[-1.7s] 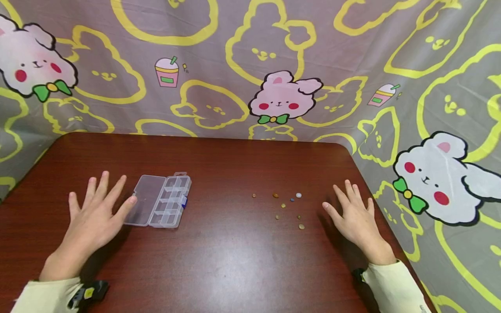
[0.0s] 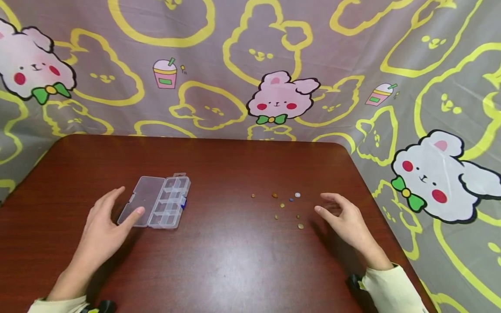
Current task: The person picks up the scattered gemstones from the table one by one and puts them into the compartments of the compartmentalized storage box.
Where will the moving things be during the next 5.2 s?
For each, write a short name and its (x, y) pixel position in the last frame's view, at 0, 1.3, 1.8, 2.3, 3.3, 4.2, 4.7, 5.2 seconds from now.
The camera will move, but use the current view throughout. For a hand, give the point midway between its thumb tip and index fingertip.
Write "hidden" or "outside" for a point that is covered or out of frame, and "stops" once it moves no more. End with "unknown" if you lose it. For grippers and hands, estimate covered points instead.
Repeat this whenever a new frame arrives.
clear plastic compartment box with blue latch: (159, 202) (160, 201) (161, 201) (167, 196) (175, 188) (177, 186) stops
larger pale yellowish gemstone: (301, 226) (301, 226) (301, 226) (301, 226) (300, 226) (300, 227) (298, 224) (291, 218)
left hand: (131, 198) (163, 210) (164, 211) (165, 211) (158, 203) (154, 199) (154, 197) (154, 193)
right hand: (318, 203) (304, 225) (304, 226) (304, 228) (301, 228) (301, 228) (298, 225) (290, 220)

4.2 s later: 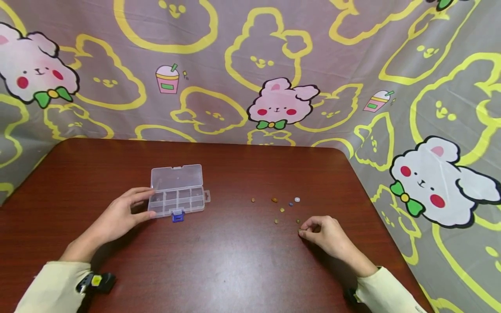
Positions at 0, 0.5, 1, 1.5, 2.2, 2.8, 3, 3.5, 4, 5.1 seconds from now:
larger pale yellowish gemstone: (301, 231) (298, 229) (291, 223) (279, 216) (259, 206) (240, 201) (233, 199) (217, 192) (204, 192) (176, 191)
right hand: (301, 233) (298, 230) (290, 225) (278, 218) (258, 209) (239, 203) (232, 201) (216, 195) (202, 193) (174, 191)

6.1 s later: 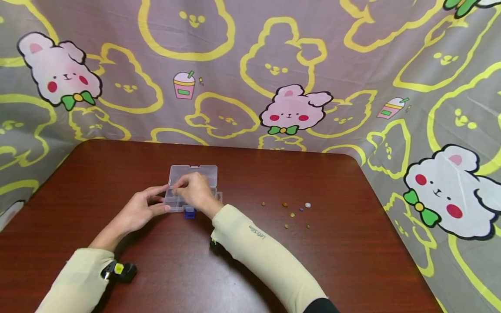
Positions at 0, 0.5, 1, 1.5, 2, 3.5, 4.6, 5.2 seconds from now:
right hand: (172, 191) (170, 192) (170, 191) (174, 192) (189, 194) (276, 219) (309, 229) (310, 228)

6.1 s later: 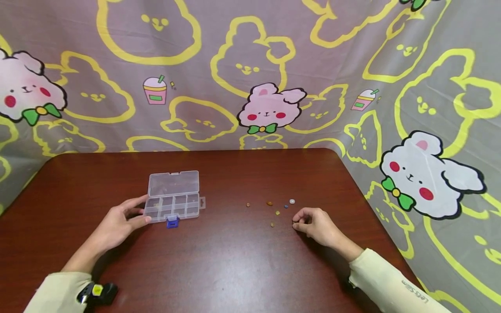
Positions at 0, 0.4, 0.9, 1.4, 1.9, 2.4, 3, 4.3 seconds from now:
tiny dark olive gemstone: (294, 223) (295, 222) (295, 224) (291, 224) (281, 223) (269, 221) (257, 213) (231, 207)
right hand: (295, 225) (295, 224) (296, 225) (292, 226) (282, 226) (270, 223) (257, 216) (230, 209)

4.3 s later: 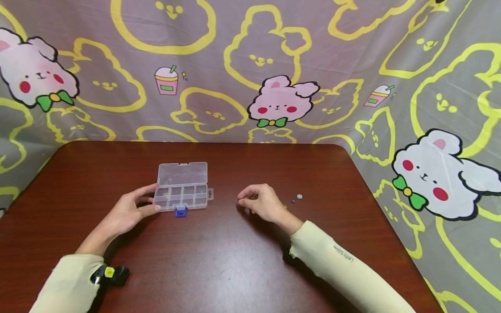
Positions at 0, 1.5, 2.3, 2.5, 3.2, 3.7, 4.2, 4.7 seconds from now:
tiny dark olive gemstone: (239, 200) (209, 194) (195, 192) (190, 192) (182, 190) (178, 187) (173, 188) (172, 188)
right hand: (239, 201) (208, 195) (194, 194) (190, 194) (181, 191) (177, 188) (171, 188) (171, 189)

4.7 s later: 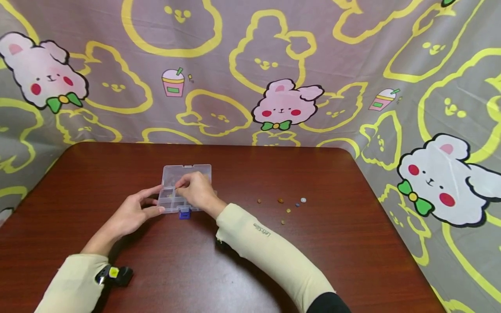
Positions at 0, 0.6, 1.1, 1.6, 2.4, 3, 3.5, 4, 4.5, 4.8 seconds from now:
right hand: (175, 190) (175, 191) (176, 190) (182, 190) (215, 195) (251, 205) (270, 216) (280, 220) (286, 223) (285, 224)

